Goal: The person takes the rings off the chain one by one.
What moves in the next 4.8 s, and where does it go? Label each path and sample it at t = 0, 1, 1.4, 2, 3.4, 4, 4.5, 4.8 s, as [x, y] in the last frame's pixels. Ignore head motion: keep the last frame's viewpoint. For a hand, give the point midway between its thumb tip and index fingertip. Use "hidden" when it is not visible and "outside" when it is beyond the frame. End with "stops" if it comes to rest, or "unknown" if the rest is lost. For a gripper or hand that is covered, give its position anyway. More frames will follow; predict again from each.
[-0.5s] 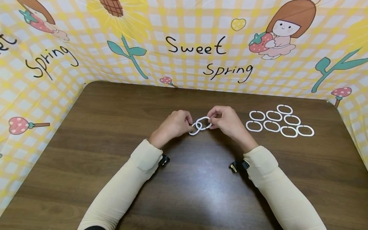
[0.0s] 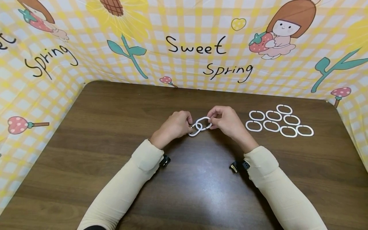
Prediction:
white plastic C-ring: [204, 123] [204, 123] [204, 122] [205, 120] [206, 116] stops
white plastic C-ring: [194, 130] [192, 129] [194, 128] [198, 125] [200, 125] stops
left hand: [186, 127] [183, 126] [184, 125] [188, 121] [192, 120] stops

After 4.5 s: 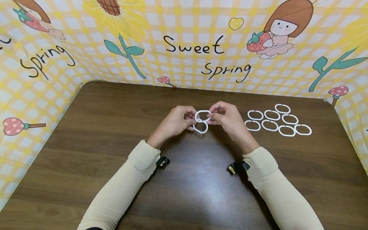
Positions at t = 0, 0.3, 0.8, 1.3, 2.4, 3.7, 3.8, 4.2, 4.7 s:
white plastic C-ring: [203, 116] [203, 116] [207, 114] [220, 114] [267, 131] [268, 135] stops
white plastic C-ring: [200, 127] [201, 127] [201, 128] [199, 126] [199, 124] [207, 127] [209, 128] [220, 131] [231, 132]
left hand: [191, 121] [191, 121] [191, 122] [190, 121] [190, 120] [197, 122] [199, 122] [209, 126] [219, 128]
right hand: [202, 114] [202, 114] [207, 113] [221, 113] [265, 129] [267, 132] [266, 132] [269, 131] [278, 125]

